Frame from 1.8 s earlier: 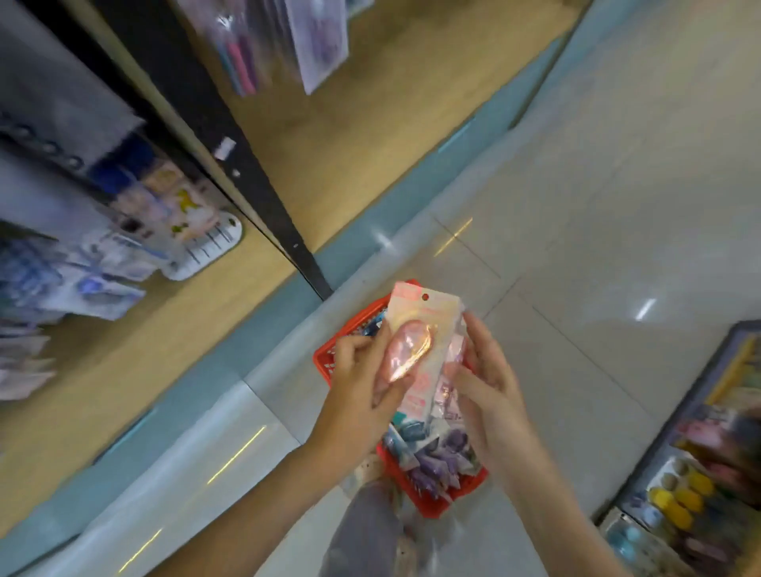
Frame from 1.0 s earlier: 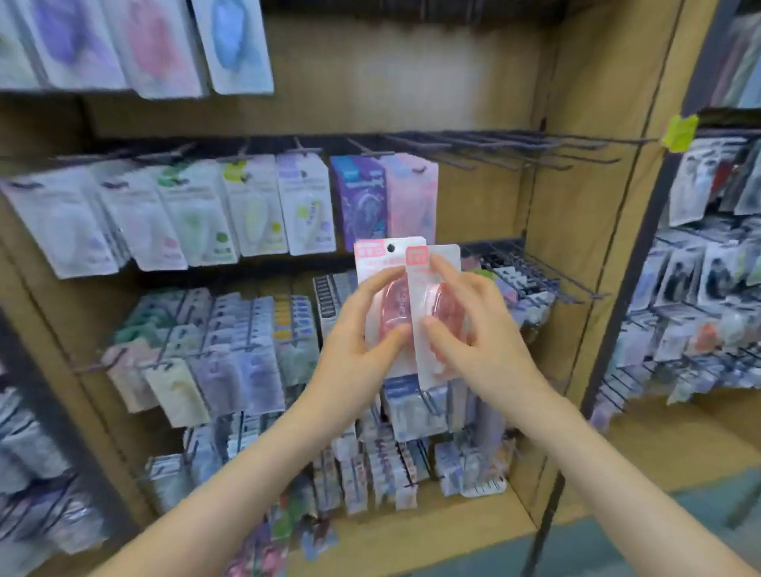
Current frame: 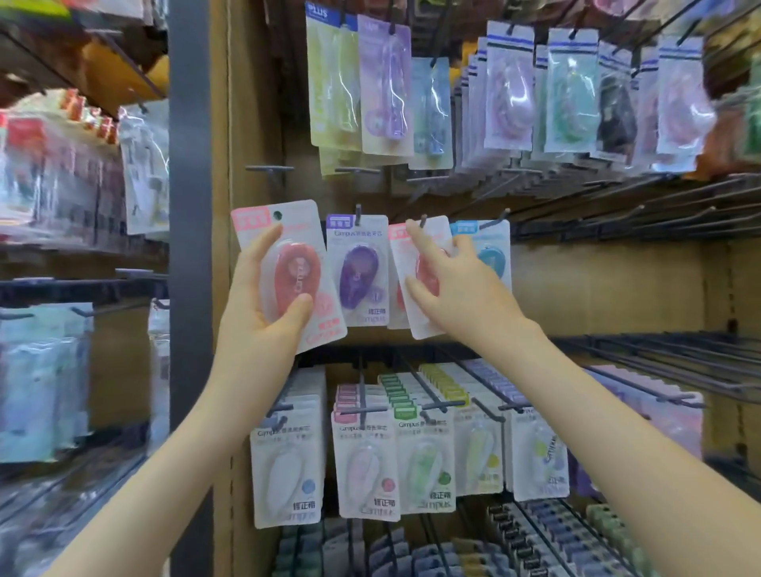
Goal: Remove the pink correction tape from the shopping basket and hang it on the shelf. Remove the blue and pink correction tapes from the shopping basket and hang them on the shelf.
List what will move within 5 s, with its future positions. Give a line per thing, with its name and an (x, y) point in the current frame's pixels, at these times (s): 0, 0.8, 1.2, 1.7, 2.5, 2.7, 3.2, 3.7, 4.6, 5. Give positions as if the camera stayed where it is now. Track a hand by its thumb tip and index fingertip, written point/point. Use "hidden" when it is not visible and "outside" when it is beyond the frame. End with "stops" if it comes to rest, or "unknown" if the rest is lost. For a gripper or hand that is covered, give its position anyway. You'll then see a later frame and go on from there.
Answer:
pink correction tape pack: (424, 276) (407, 281) (398, 283) (398, 283) hidden hidden hidden hidden hidden hidden
pink correction tape pack: (291, 276) (394, 284) (446, 275) (434, 279) (414, 277) stops
left hand: (309, 290)/(288, 218) (401, 308)/(369, 212) (372, 282)/(359, 240) (351, 279)/(344, 230) (375, 305)/(368, 244) (467, 349)/(448, 295) outside outside unknown
right hand: (409, 268)/(409, 212) (384, 258)/(385, 240) (436, 245)/(463, 213) (422, 241)/(423, 203) (406, 273)/(425, 213) (485, 330)/(489, 269) outside unknown

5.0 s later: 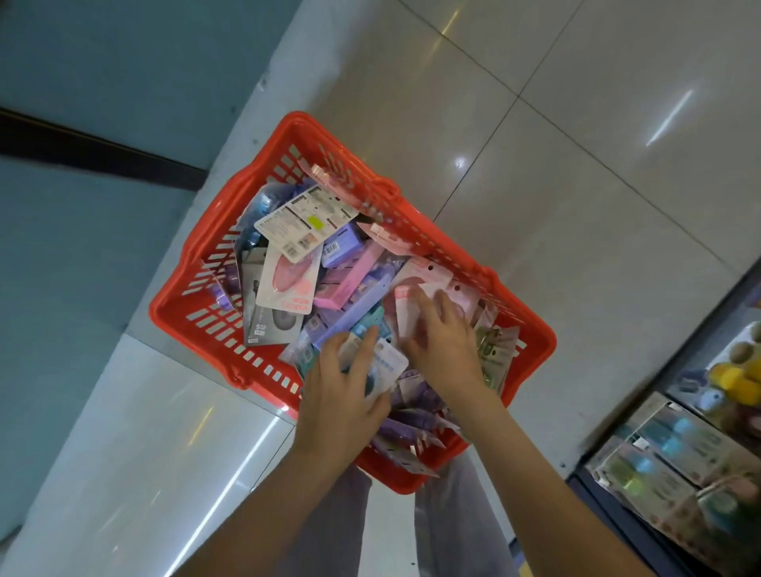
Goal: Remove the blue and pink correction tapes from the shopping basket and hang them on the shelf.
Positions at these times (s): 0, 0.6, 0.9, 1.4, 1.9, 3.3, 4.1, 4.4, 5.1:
blue correction tape pack: (372, 364) (117, 270) hidden hidden hidden hidden hidden hidden hidden
left hand: (387, 393)/(369, 325) (163, 176)/outside unknown

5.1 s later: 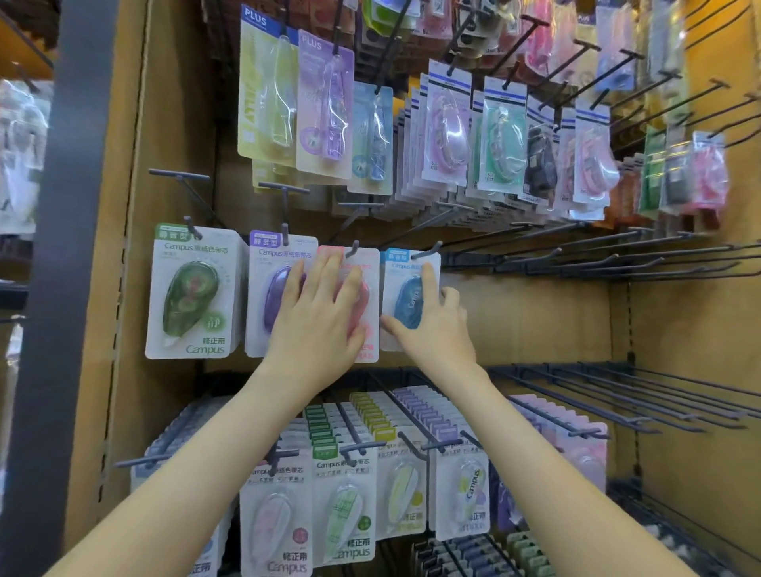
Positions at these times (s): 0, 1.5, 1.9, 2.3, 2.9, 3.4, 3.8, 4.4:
blue correction tape pack: (410, 300) hidden hidden hidden hidden hidden (423, 289) (423, 289)
pink correction tape pack: hidden hidden hidden hidden outside outside outside (410, 315)
blue correction tape pack: hidden hidden hidden outside outside outside outside (288, 325)

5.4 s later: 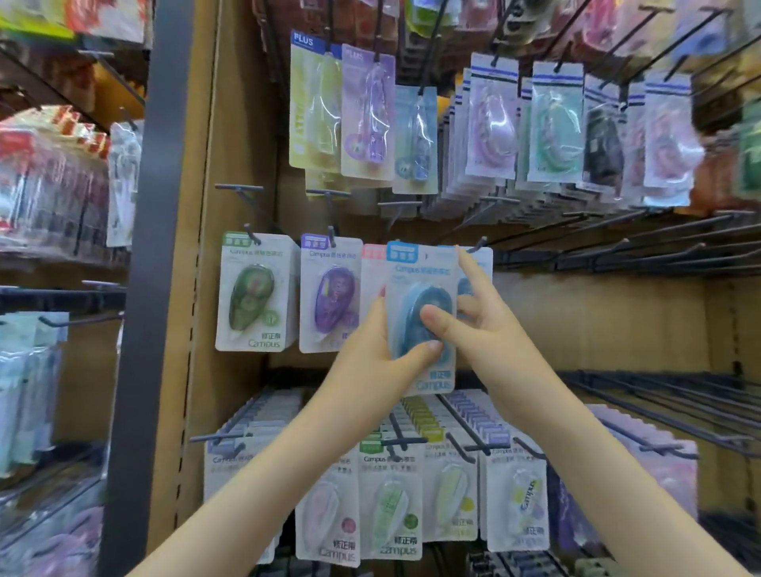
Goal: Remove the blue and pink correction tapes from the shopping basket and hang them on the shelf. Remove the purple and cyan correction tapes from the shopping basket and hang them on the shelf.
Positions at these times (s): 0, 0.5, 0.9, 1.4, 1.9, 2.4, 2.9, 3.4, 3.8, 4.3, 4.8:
blue correction tape pack: (422, 316) (485, 289) (468, 301) (479, 298) stops
left hand: (441, 337)/(429, 287) (421, 325)/(408, 272) (423, 300)/(416, 238) (469, 342)/(437, 293) outside unknown
right hand: (422, 308)/(453, 239) (482, 270)/(503, 220) (444, 292)/(480, 240) (483, 336)/(497, 277) outside unknown

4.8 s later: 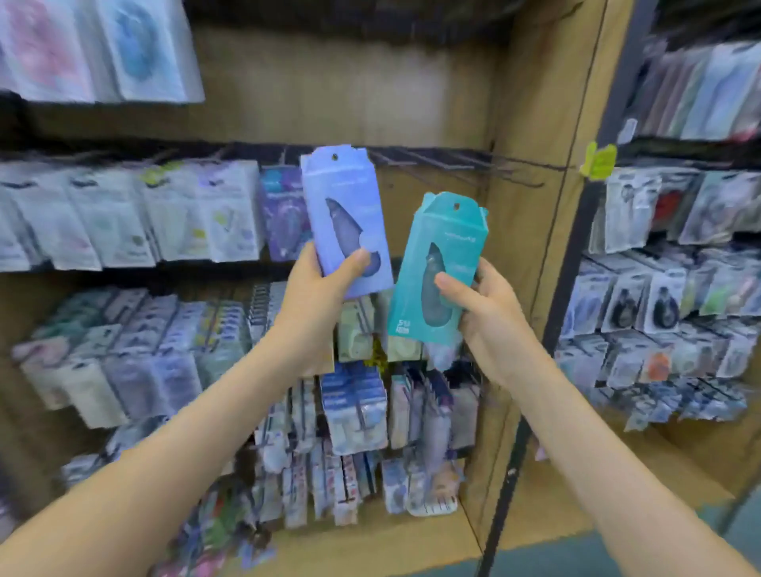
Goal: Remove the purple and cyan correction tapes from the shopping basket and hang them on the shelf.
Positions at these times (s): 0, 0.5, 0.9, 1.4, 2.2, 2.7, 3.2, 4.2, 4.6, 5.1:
cyan correction tape box: (438, 269) (248, 50) (196, 37) (202, 35) (214, 45) (212, 49) (211, 47) (181, 21) stops
purple correction tape box: (346, 221) (93, 34) (67, 6) (89, 6) (117, 21) (107, 20) (138, 28) (262, 40) (268, 26) (270, 40)
left hand: (368, 251)/(356, 239) (112, 66)/(108, 41) (87, 35)/(86, 12) (110, 35)/(104, 10) (137, 48)/(134, 34) (126, 48)/(120, 27) (154, 57)/(152, 41) (229, 55)/outside (242, 57)/outside (242, 57)/outside
right hand: (431, 279)/(436, 257) (238, 41)/(253, 41) (182, 21)/(199, 21) (192, 18)/(205, 12) (205, 31)/(221, 23) (204, 44)/(222, 44) (207, 41)/(242, 30) (258, 25)/outside (274, 13)/outside (275, 19)/outside

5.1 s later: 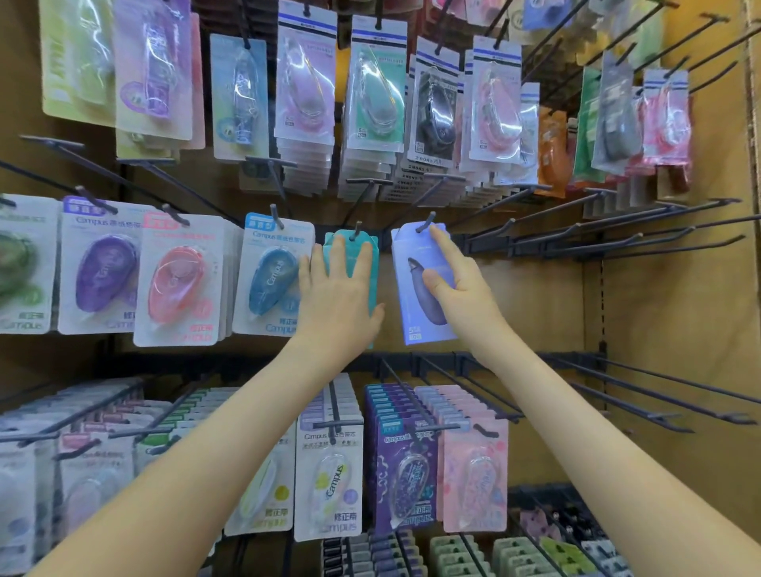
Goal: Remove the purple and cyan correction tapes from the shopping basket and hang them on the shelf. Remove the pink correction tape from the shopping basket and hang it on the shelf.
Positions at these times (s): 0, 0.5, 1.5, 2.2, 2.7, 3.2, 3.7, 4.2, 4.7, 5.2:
purple correction tape box: (424, 283) (403, 281) hidden hidden hidden hidden hidden hidden hidden hidden
left hand: (383, 295)/(362, 231) (381, 295)/(359, 246) outside unknown
right hand: (430, 264)/(429, 222) (432, 286)/(441, 242) outside unknown

